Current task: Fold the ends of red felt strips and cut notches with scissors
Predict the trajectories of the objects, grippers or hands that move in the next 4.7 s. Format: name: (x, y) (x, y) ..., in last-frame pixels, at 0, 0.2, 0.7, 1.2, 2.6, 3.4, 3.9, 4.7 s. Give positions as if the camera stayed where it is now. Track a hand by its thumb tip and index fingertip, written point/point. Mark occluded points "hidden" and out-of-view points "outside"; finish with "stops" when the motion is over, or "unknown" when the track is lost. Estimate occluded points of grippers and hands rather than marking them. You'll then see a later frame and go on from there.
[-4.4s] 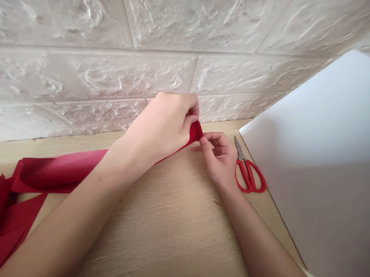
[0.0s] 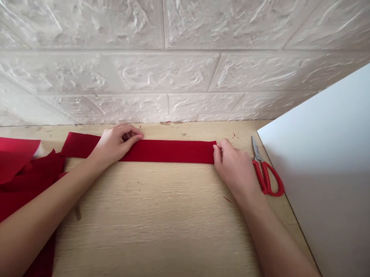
left hand: (142, 135)/(141, 138) (139, 133)/(138, 135) (215, 187)/(208, 153) (192, 167)/(187, 143) (95, 146)/(107, 131) (210, 212)/(207, 165) (129, 161)/(121, 139) (100, 146)/(88, 131)

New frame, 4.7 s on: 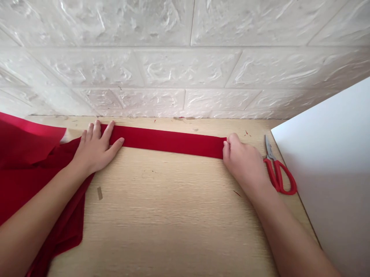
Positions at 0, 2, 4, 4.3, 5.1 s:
long red felt strip: (159, 140) (149, 145) (133, 154) (123, 152) (133, 151)
red-handled scissors: (275, 165) hidden (231, 154) (243, 151) (244, 144)
left hand: (121, 136)/(110, 122) (216, 132)/(211, 134) unknown

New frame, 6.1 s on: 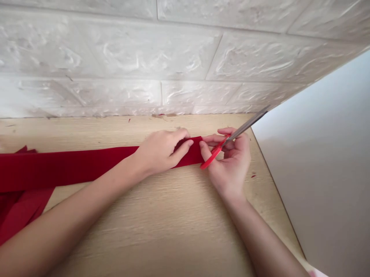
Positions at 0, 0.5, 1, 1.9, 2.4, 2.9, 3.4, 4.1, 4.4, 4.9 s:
long red felt strip: (95, 165) (96, 165) (96, 164) (96, 166) (97, 162) (93, 159) (96, 159) (81, 150) (73, 145) (76, 150)
red-handled scissors: (228, 140) (227, 141) (223, 142) (221, 142) (242, 137) (233, 138) (237, 140) (223, 155) (205, 170) (198, 169)
left hand: (190, 142)/(186, 146) (193, 140)/(194, 144) (198, 140)/(197, 144) (196, 143)/(195, 146) (189, 143)/(181, 150) (187, 135)/(183, 141) (188, 136)/(182, 142) (173, 102)/(166, 116) (176, 101)/(169, 117) (183, 109)/(176, 125)
right hand: (201, 143)/(218, 132) (201, 142)/(218, 133) (203, 143)/(215, 129) (201, 144)/(215, 129) (210, 136)/(229, 130) (205, 142)/(219, 137) (207, 145)/(223, 140) (221, 156)/(198, 156) (188, 181)/(180, 171) (175, 176)/(173, 163)

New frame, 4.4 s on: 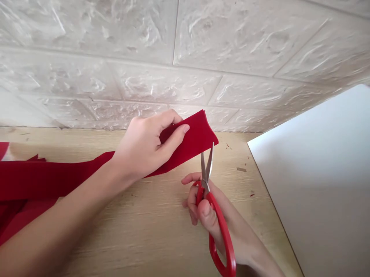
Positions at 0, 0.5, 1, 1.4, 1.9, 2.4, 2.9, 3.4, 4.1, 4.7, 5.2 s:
long red felt strip: (95, 164) (96, 168) (96, 168) (93, 169) (89, 169) (100, 168) (96, 173) (94, 176) (93, 173) (96, 175) (97, 175)
red-handled scissors: (206, 190) (199, 189) (198, 188) (198, 191) (221, 182) (206, 190) stops
left hand: (184, 128)/(176, 140) (189, 135)/(182, 147) (188, 133)/(179, 148) (190, 134)/(179, 146) (188, 135)/(179, 143) (197, 147)/(188, 151) (200, 146)/(197, 147) (202, 146)/(203, 147) (197, 144)/(199, 153) (199, 148)/(204, 154) (200, 150)/(203, 155)
right hand: (193, 202)/(183, 189) (180, 196)/(176, 181) (176, 198)/(175, 180) (171, 202)/(174, 182) (219, 185)/(220, 172) (225, 147)/(214, 148) (215, 148)/(210, 147) (211, 153)/(207, 151) (207, 155)/(203, 157) (205, 155)/(203, 158) (205, 156)/(201, 158)

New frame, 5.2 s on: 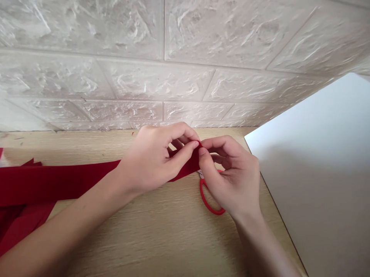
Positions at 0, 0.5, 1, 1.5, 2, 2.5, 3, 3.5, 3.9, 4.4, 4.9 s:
long red felt strip: (92, 174) (93, 174) (89, 174) (86, 175) (93, 172) (98, 173) (107, 172) (106, 173) (106, 174) (106, 174) (108, 173)
left hand: (195, 145)/(199, 149) (196, 141)/(201, 142) (187, 127)/(188, 130) (189, 126)/(184, 113) (192, 136)/(186, 150) (197, 148)/(189, 162) (201, 150)/(188, 164) (199, 150)/(186, 164) (196, 151)/(183, 159) (194, 151)/(181, 161) (194, 153)/(181, 162)
right hand: (201, 150)/(198, 152) (199, 146)/(199, 140) (198, 146)/(196, 149) (200, 148)/(197, 151) (205, 144)/(204, 151) (203, 143)/(201, 143) (208, 142)/(204, 149) (206, 144)/(203, 149) (210, 143)/(206, 143) (211, 142)/(206, 143) (208, 145)/(214, 163)

